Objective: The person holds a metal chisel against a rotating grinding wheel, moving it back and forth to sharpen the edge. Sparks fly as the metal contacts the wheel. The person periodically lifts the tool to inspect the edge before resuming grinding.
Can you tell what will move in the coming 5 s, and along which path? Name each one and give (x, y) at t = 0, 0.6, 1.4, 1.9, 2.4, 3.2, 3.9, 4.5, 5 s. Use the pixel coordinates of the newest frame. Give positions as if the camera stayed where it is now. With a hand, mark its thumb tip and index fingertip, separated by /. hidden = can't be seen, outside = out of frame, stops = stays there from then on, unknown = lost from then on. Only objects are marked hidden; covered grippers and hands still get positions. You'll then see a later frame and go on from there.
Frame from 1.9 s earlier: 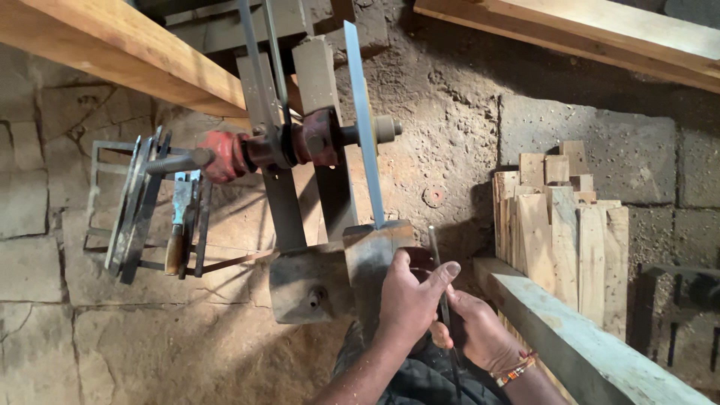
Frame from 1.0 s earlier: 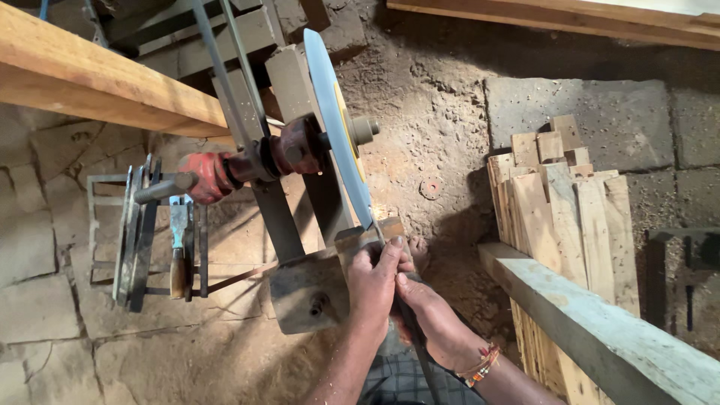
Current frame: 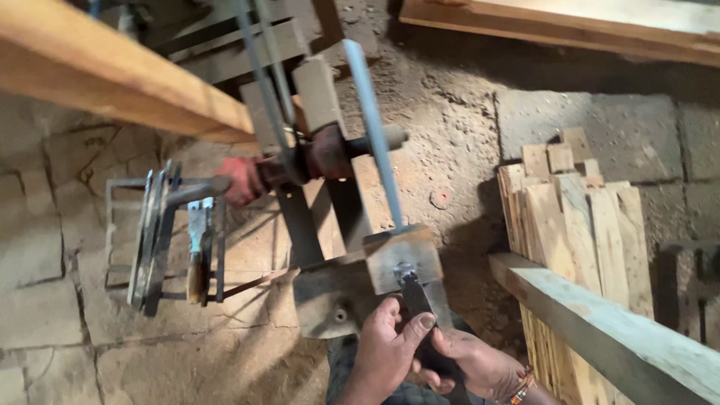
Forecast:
dark flat steel chisel with a blunt bright tip: (432, 337) (264, 295) (131, 241) (125, 240) stops
long steel chisel with a shiny tapered point: (141, 239) (141, 239) (141, 239) (147, 242) (145, 269) (428, 326) (465, 307) (448, 297) (446, 300)
left hand: (428, 315)/(422, 320) (267, 278)/(265, 275) (155, 227)/(144, 222) (177, 221)/(169, 223) (189, 264)/(185, 273) (402, 273)/(410, 284) (449, 253)/(452, 267) (415, 248)/(426, 259) (412, 250)/(423, 257)
right hand: (438, 330)/(418, 363) (309, 346)/(313, 335) (286, 223)/(296, 217) (300, 205)/(310, 203) (285, 239)/(294, 238) (443, 340)/(420, 332) (481, 342)/(464, 313) (460, 332)/(450, 309) (451, 338)/(448, 310)

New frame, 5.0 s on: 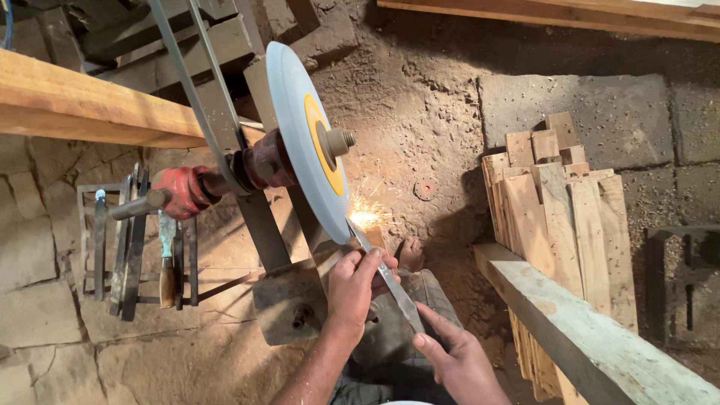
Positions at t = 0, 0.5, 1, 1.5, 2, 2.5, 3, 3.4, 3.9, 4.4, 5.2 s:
long steel chisel with a shiny tapered point: (405, 304) (399, 301) (400, 303) (396, 305) (395, 304) (399, 308) (397, 306) (397, 306) (417, 323) (421, 324) (402, 302)
left hand: (374, 252)/(387, 259) (375, 250)/(385, 260) (376, 255)/(387, 263) (375, 257)/(383, 259) (375, 257)/(382, 257) (375, 259)/(383, 262) (378, 262)/(386, 264) (377, 260)/(384, 261) (394, 268)/(394, 277) (408, 273)/(385, 291) (381, 259)/(393, 270)
right hand: (417, 339)/(417, 310) (405, 336)/(412, 308) (412, 339)/(410, 313) (399, 341)/(405, 308) (398, 347)/(410, 316) (406, 345)/(406, 315) (402, 347)/(410, 311) (395, 342)/(408, 307) (438, 348)/(420, 324) (446, 334)/(429, 351) (413, 343)/(416, 308)

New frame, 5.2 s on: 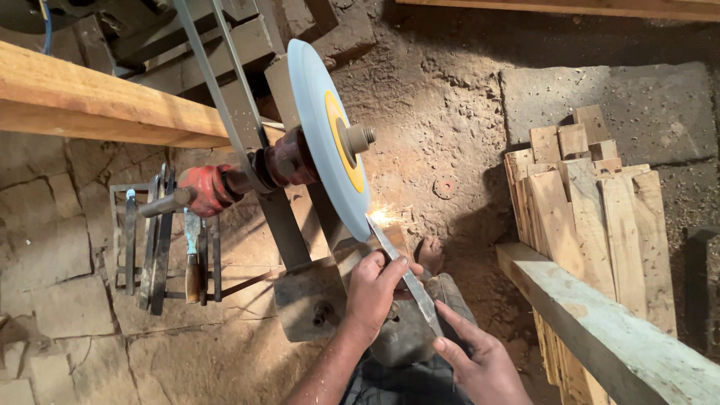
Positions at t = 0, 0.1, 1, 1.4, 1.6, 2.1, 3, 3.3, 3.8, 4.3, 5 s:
right hand: (434, 343)/(437, 308) (434, 347)/(437, 309) (437, 352)/(431, 315) (419, 342)/(424, 304) (414, 342)/(423, 302) (417, 344)/(426, 307) (416, 342)/(426, 297) (421, 347)/(430, 301) (420, 337)/(429, 289) (422, 341)/(419, 303) (418, 351)/(426, 303)

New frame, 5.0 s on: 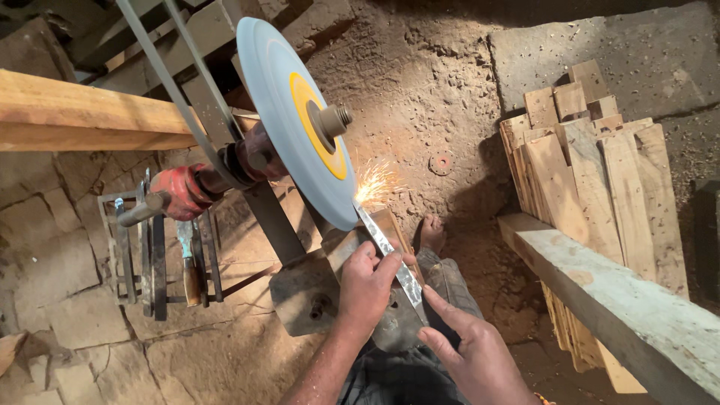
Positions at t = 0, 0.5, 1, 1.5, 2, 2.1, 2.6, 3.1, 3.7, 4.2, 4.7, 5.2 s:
long steel chisel with a shiny tapered point: (412, 290) (412, 290) (412, 289) (414, 291) (437, 295) (438, 294) (432, 291) (425, 289) (420, 284) (426, 282) (422, 281) (427, 285)
left hand: (398, 255)/(398, 247) (396, 254)/(398, 250) (395, 250)/(400, 249) (401, 258)/(401, 253) (440, 265)/(406, 273) (438, 262)/(405, 273) (422, 251)/(404, 265) (410, 249)/(397, 263) (402, 248)/(395, 261) (405, 247)/(401, 257) stops
right hand: (420, 335)/(426, 285) (420, 335)/(425, 284) (422, 330)/(421, 284) (428, 343)/(434, 292) (464, 339)/(445, 316) (465, 338)/(443, 318) (451, 334)/(450, 291) (450, 333)/(444, 290) (451, 347)/(438, 290) (453, 333)/(442, 282) (452, 332)/(437, 276) (453, 336)/(446, 289)

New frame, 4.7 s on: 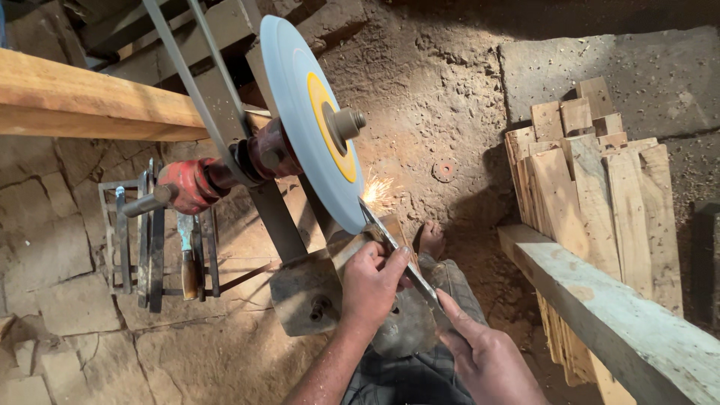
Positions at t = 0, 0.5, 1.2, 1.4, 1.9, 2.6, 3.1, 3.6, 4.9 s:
long steel chisel with a shiny tapered point: (423, 288) (428, 292) (430, 284) (437, 289) (445, 307) (460, 310) (436, 290) (427, 287) (436, 287)
left hand: (405, 250)/(402, 261) (407, 250)/(403, 261) (410, 250)/(405, 262) (418, 255)/(405, 268) (439, 277)/(417, 289) (458, 282)/(430, 295) (414, 256)/(403, 273) (403, 249)/(400, 262) (410, 251)/(406, 266)
right hand: (450, 341)/(439, 284) (451, 345)/(446, 297) (456, 338)/(446, 285) (463, 342)/(461, 296) (473, 349)/(453, 325) (488, 355)/(456, 337) (462, 341)/(459, 304) (446, 342)/(445, 293) (459, 344)/(456, 295)

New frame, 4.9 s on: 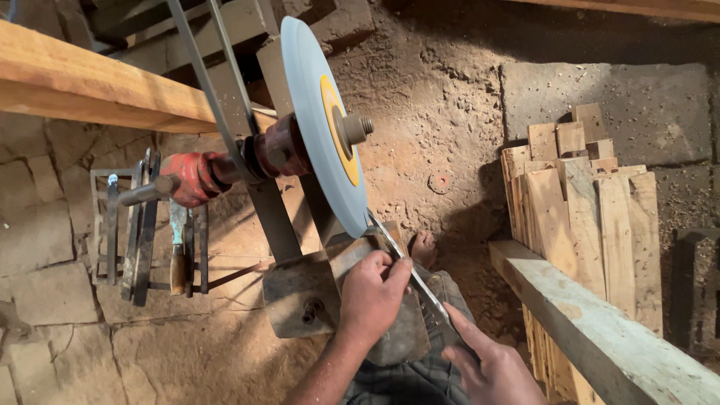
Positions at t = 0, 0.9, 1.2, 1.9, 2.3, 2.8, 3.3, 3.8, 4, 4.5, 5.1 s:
long steel chisel with a shiny tapered point: (429, 296) (413, 297) (416, 299) (411, 297) (406, 296) (404, 297) (407, 299) (404, 298) (409, 304) (439, 320) (442, 319)
left hand: (407, 258)/(401, 274) (392, 253)/(403, 264) (398, 258)/(408, 271) (393, 254)/(401, 257) (393, 255)/(400, 255) (394, 255)/(401, 259) (394, 259)/(399, 263) (392, 258)/(398, 258) (397, 262)/(402, 263) (447, 290)/(416, 292) (446, 287)/(415, 289)
right hand: (448, 355)/(447, 306) (425, 346)/(427, 305) (434, 350)/(432, 308) (415, 337)/(425, 284) (409, 349)/(419, 305) (411, 353)/(417, 310) (411, 355)/(423, 313) (408, 352)/(421, 298) (416, 357)/(430, 307) (471, 353)/(444, 335) (462, 350)/(444, 364)

